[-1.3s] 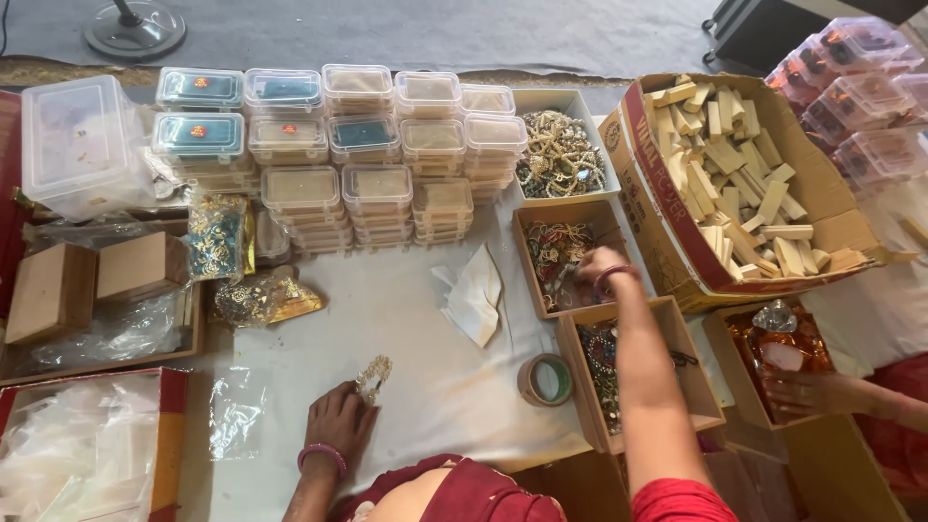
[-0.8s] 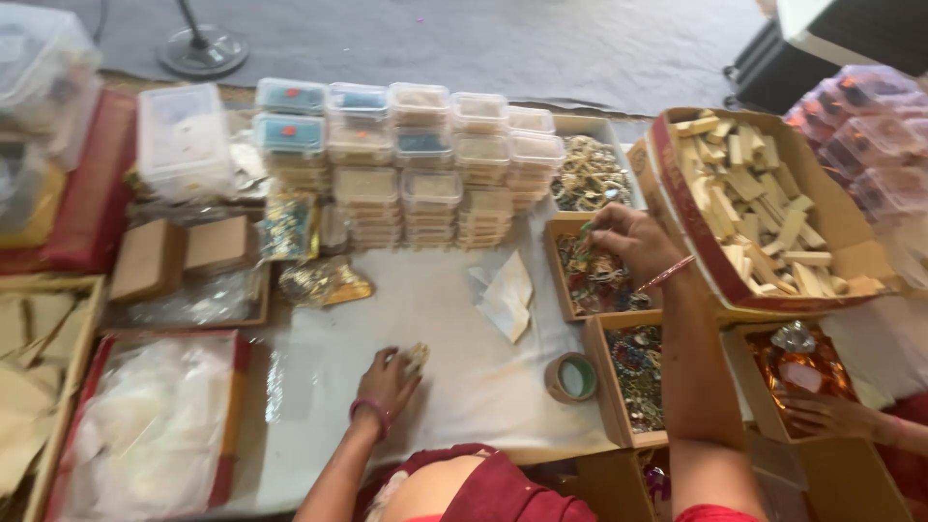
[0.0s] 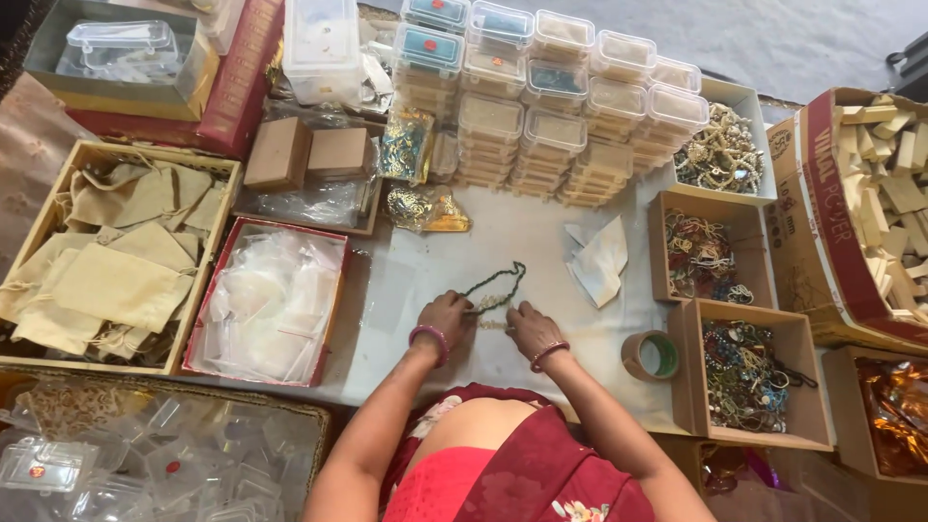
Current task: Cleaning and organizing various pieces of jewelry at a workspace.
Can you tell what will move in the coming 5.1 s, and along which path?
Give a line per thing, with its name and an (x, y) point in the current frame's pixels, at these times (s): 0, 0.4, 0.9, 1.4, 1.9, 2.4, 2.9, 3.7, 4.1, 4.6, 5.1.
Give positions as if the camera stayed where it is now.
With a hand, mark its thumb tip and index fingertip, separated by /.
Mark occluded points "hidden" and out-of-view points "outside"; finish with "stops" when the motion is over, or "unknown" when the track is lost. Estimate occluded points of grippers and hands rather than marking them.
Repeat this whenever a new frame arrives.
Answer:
dark green bead necklace: (496, 287) (496, 287) (517, 288) (498, 313) (506, 318) (501, 310) (467, 299) (479, 293) (501, 294) (499, 292) (521, 300)
white wiping cloth: (597, 262) (597, 262) (597, 262) (597, 262) (597, 262) (598, 247) (499, 299) (528, 266) (590, 274) (607, 285) (485, 267)
small clear packet of pale gold jewelry: (493, 306) (516, 328) (542, 313) (513, 315) (547, 300) hidden hidden hidden hidden hidden hidden
left hand: (472, 317)/(469, 307) (489, 313)/(482, 311) (531, 316)/(525, 301) (495, 309)/(487, 295) (468, 311)/(465, 301) (462, 293)/(458, 281) (455, 298)/(449, 291) stops
right hand: (510, 331)/(511, 318) (530, 338)/(531, 339) (545, 322)/(541, 295) (523, 332)/(518, 307) (556, 299)/(554, 292) (582, 272)/(602, 234) (525, 334)/(504, 315) (516, 313)/(513, 285) (575, 296)/(576, 270) (568, 298)/(563, 281) (472, 309)/(464, 284)

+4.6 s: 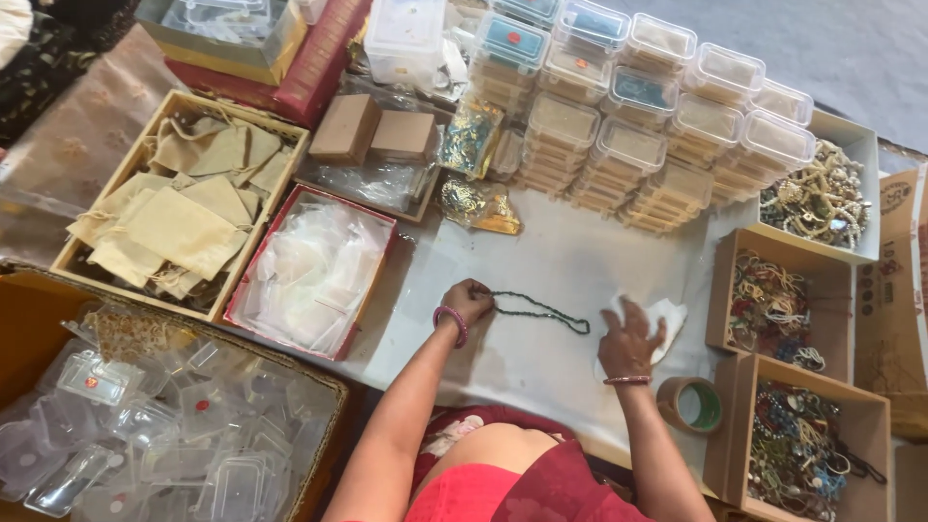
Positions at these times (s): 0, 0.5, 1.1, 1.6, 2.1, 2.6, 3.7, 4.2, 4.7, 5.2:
dark green bead necklace: (538, 309) (559, 323) (520, 313) (539, 311) (566, 316) (536, 311) (554, 311) (519, 314) (535, 315) (552, 315)
white wiping cloth: (655, 326) (530, 281) (548, 278) (603, 296) (521, 285) (592, 274) (512, 291) (562, 295) (588, 301) (512, 318)
right hand: (610, 331)/(607, 312) (507, 321)/(504, 294) (538, 322)/(541, 287) (601, 340)/(588, 314) (510, 333)/(515, 297) (585, 315)/(581, 286) (512, 332)/(506, 306) (560, 309)/(556, 291) (594, 331)/(588, 310) (532, 337)/(518, 321)

